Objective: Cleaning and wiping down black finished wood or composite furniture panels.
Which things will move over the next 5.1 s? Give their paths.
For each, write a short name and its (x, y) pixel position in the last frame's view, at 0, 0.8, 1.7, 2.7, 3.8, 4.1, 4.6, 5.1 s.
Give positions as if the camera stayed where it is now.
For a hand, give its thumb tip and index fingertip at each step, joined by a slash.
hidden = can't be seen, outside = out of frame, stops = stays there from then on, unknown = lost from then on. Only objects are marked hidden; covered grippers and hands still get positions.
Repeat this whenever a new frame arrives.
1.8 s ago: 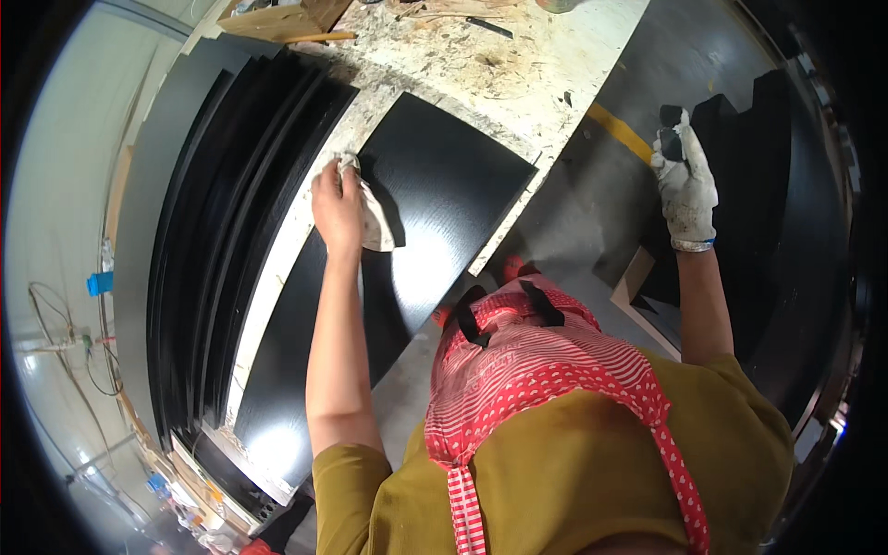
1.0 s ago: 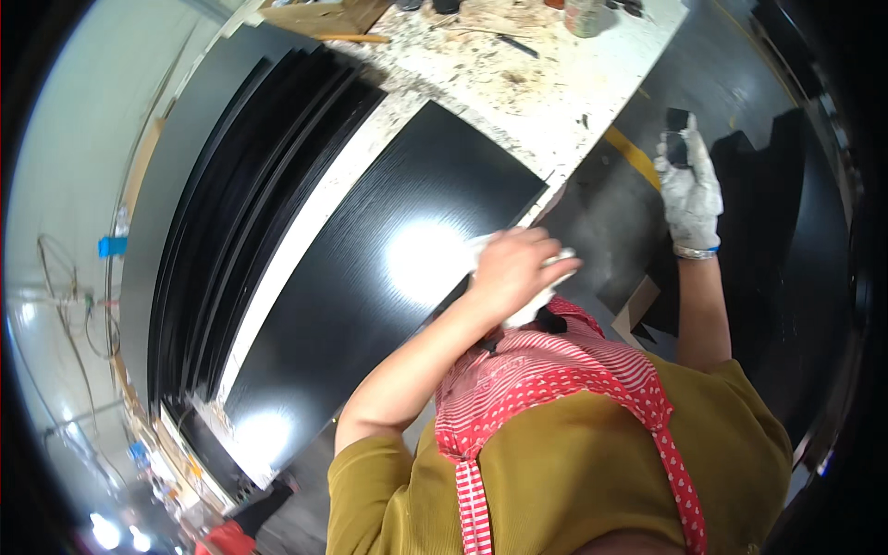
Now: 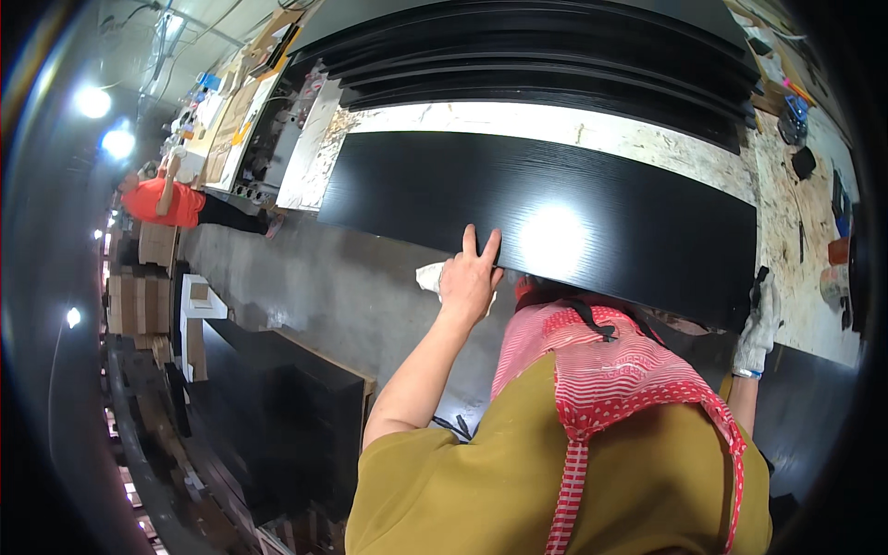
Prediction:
white wiping cloth: (431, 277) (326, 262) (391, 272) (313, 252) (360, 266) (468, 256) (423, 264) (535, 306)
small black sanding block: (759, 286) (698, 225) hidden hidden (710, 237) (700, 239) (709, 232) (725, 242)
left hand: (498, 273)/(493, 230) (295, 234)/(306, 243) (384, 231)/(379, 236) (306, 217)/(300, 222) (346, 221)/(350, 226) (521, 240)/(516, 236) (412, 217)/(409, 225) (531, 270)/(531, 263)
right hand: (767, 290)/(767, 275) (710, 211)/(710, 198) (688, 206)/(694, 191) (687, 207)/(695, 190) (722, 221)/(714, 204) (708, 223)/(703, 212) (726, 223)/(715, 210) (743, 232)/(732, 216)

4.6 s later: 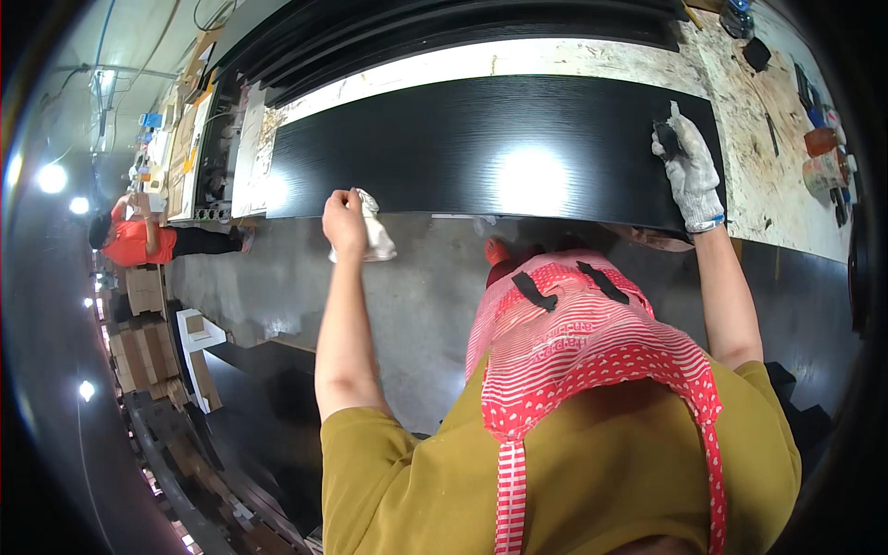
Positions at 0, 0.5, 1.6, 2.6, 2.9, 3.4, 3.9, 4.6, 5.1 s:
black wood panel: (493, 146) (493, 146) (493, 146) (493, 146) (493, 146) (502, 149) (498, 150) (510, 113) (529, 76)
white wiping cloth: (373, 232) (487, 248) (507, 231) (676, 234) (699, 338) (408, 261) (434, 241) (403, 178) (357, 96)
small black sanding block: (666, 137) (687, 147) (719, 147) (713, 161) (706, 155) (720, 153) (737, 149) (790, 80) (753, 77)
left hand: (352, 188)/(351, 196) (474, 212)/(473, 205) (521, 191)/(512, 192) (647, 253)/(664, 237) (700, 341)/(710, 335) (404, 214)/(417, 225) (444, 222)/(447, 221) (404, 121)/(395, 118) (384, 43)/(369, 30)
right hand: (682, 125)/(667, 114) (704, 133)/(689, 119) (737, 151)/(721, 131) (729, 148)/(713, 135) (714, 136)/(696, 136) (734, 155)/(717, 132) (752, 148)/(738, 135) (803, 90)/(788, 68) (750, 98)/(755, 64)

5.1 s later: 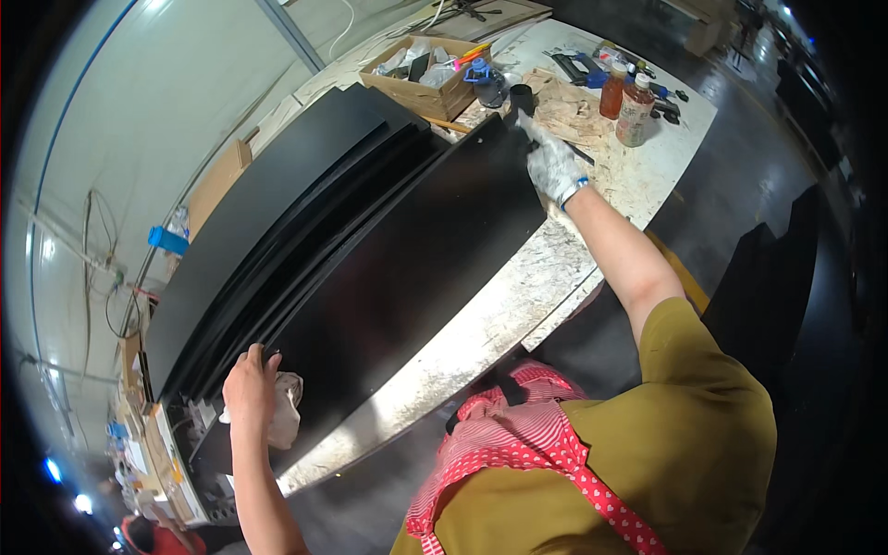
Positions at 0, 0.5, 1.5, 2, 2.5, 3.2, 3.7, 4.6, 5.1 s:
black wood panel: (388, 284) (405, 317) (408, 361) (408, 361) (408, 361) (408, 361) (415, 352) (422, 337) (422, 337)
white wiping cloth: (284, 407) (300, 369) (281, 413) (253, 485) (498, 302) (493, 219) (401, 359) stops
small black sanding block: (524, 136) (556, 182) (576, 188) (573, 192) (554, 197) (598, 162) (525, 181) (545, 225) (600, 232)
left hand: (275, 358)/(258, 350) (312, 327)/(299, 323) (269, 410)/(277, 413) (241, 484)/(238, 488) (492, 332)/(489, 305) (496, 229)/(490, 220) (405, 350)/(381, 317) stops
right hand: (534, 155)/(518, 124) (559, 179)/(556, 172) (573, 176)/(568, 169) (569, 181)/(566, 170) (558, 198)/(556, 182) (612, 155)/(600, 154) (525, 190)/(517, 172) (553, 235)/(537, 217) (603, 250)/(596, 225)

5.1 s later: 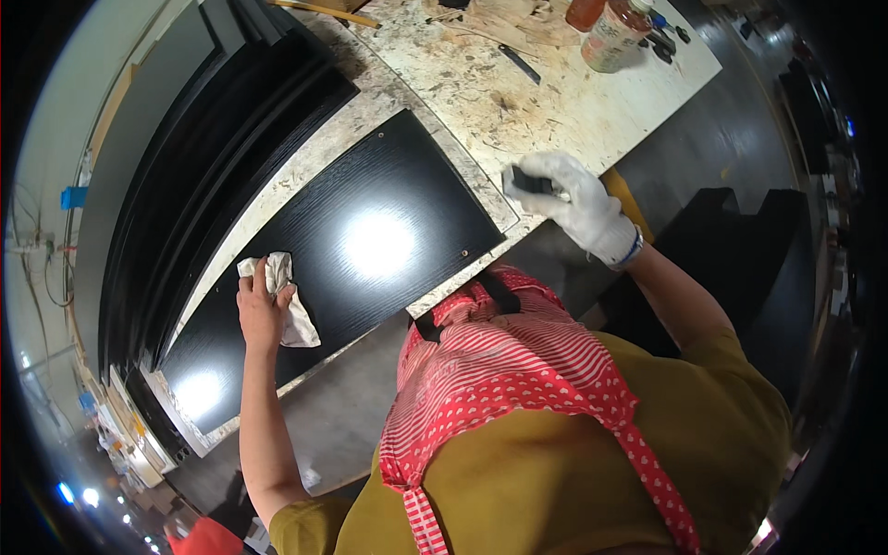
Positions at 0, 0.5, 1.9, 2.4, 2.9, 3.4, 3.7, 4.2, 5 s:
black wood panel: (319, 273) (319, 273) (319, 273) (319, 273) (319, 273) (291, 281) (305, 280) stops
white wiping cloth: (291, 302) (295, 301) (208, 374) (211, 368) (187, 374) (207, 402) (207, 401) (207, 400) (271, 429)
small black sanding block: (529, 180) (515, 243) (373, 343) (327, 374) (289, 398) (253, 433) (273, 415) (235, 457) (194, 442)
left hand: (291, 289)/(262, 259) (290, 283)/(266, 252) (199, 358)/(183, 338) (205, 358)/(190, 332) (183, 367)/(174, 345) (202, 396)/(195, 377) (202, 395)/(195, 376) (202, 394)/(195, 375) (260, 418)/(249, 397)
right hand: (527, 206)/(524, 170) (504, 257)/(519, 227) (366, 353)/(368, 329) (323, 377)/(328, 366) (284, 401)/(291, 390) (252, 438)/(249, 426) (271, 418)/(271, 408) (242, 464)/(235, 455) (200, 442)/(189, 440)

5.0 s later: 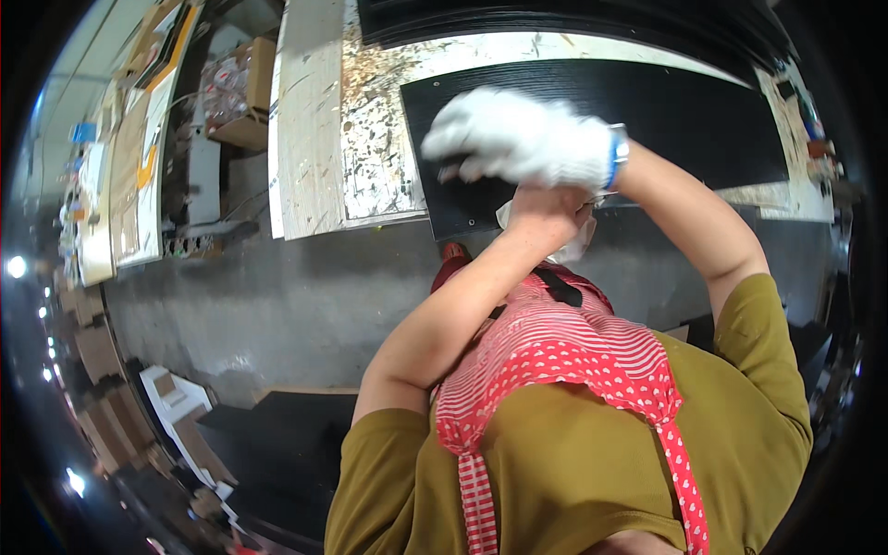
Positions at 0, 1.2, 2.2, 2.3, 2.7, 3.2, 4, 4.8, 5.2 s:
white wiping cloth: (574, 239) (600, 188) (556, 220) (556, 218) (553, 187) (505, 193) (462, 189) (454, 181) (458, 187)
small black sanding block: (450, 162) (399, 58) (428, 74) (468, 62) (550, 54) hidden hidden (771, 118) (776, 112)
left hand: (587, 214)/(582, 180) (592, 214)/(599, 177) (558, 205)/(563, 172) (559, 204)/(565, 168) (547, 202)/(554, 164) (498, 201)/(498, 153) (467, 190)/(445, 150) (455, 185)/(438, 143) (454, 197)/(447, 147)
right hand: (469, 171)/(434, 152) (415, 67)/(395, 65) (429, 84)/(429, 65) (458, 66)/(467, 59) (550, 61)/(556, 52) (697, 77)/(696, 79) (784, 124)/(778, 129) (769, 119)/(769, 116) (774, 112)/(775, 111)

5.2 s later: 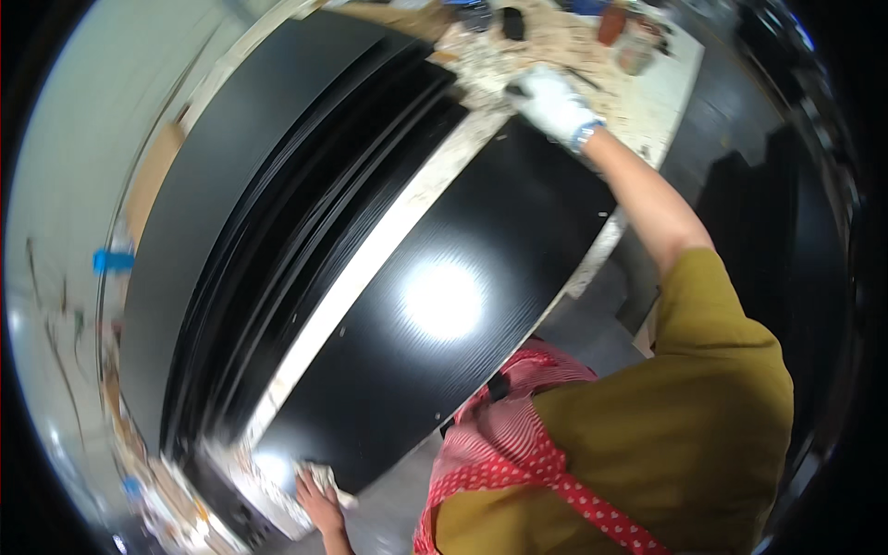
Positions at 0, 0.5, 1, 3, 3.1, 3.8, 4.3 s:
white wiping cloth: (326, 483) (308, 391) (301, 481) (517, 353) (461, 356) (503, 227) (480, 143)
small black sanding block: (516, 90) hidden hidden (615, 152) (621, 156) (683, 174) (704, 211)
left hand: (329, 489)/(303, 470) (310, 393)/(293, 374) (295, 490)/(279, 485) (466, 350)/(452, 341) (415, 364)/(410, 356) (510, 215)/(500, 208) (479, 136)/(468, 136)
right hand: (512, 97)/(517, 86) (502, 177)/(484, 161) (507, 158)/(504, 139) (629, 146)/(613, 133) (635, 146)/(620, 133) (696, 171)/(681, 161) (710, 204)/(696, 200)

